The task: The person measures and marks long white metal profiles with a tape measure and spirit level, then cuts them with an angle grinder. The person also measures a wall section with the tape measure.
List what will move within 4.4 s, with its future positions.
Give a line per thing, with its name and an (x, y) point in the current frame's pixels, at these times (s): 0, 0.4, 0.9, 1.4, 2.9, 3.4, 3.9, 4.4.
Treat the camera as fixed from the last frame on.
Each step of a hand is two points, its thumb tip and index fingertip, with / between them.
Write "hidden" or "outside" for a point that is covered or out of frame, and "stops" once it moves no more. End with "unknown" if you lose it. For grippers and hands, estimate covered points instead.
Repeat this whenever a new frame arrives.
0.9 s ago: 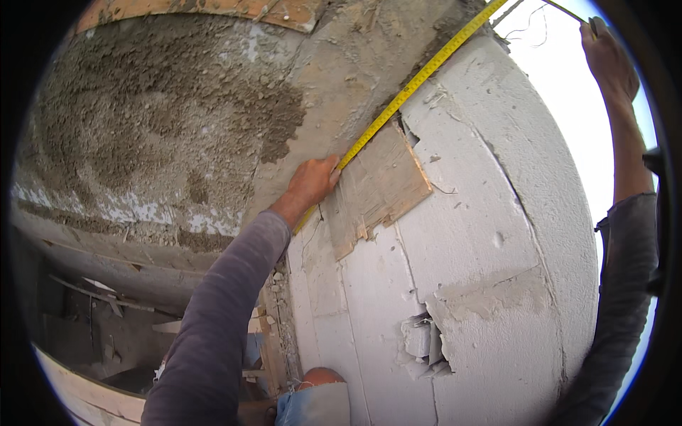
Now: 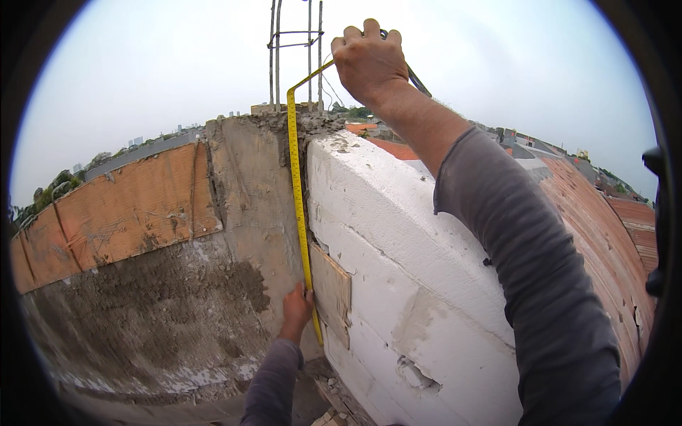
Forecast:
right hand: (348, 50)/(354, 47) (344, 57)/(355, 54) (347, 53)/(350, 53) (327, 49)/(337, 43) (338, 59)/(342, 55) (341, 64)/(346, 59) stops

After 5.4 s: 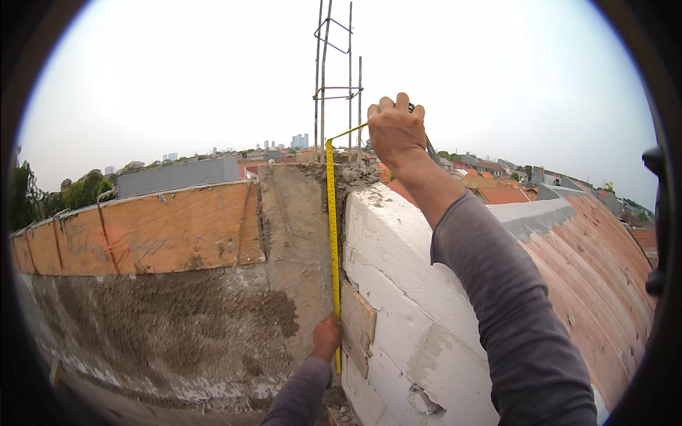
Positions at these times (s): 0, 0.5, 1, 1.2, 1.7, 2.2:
yellow tape measure: (332, 224) (331, 224) (320, 277) (283, 322) hidden outside
left hand: (338, 323)/(336, 318) (338, 324)/(335, 318) (278, 374)/(274, 376) outside unknown
right hand: (381, 120)/(384, 119) (377, 120)/(383, 118) (372, 184)/(378, 171) (373, 203)/(377, 186) outside unknown

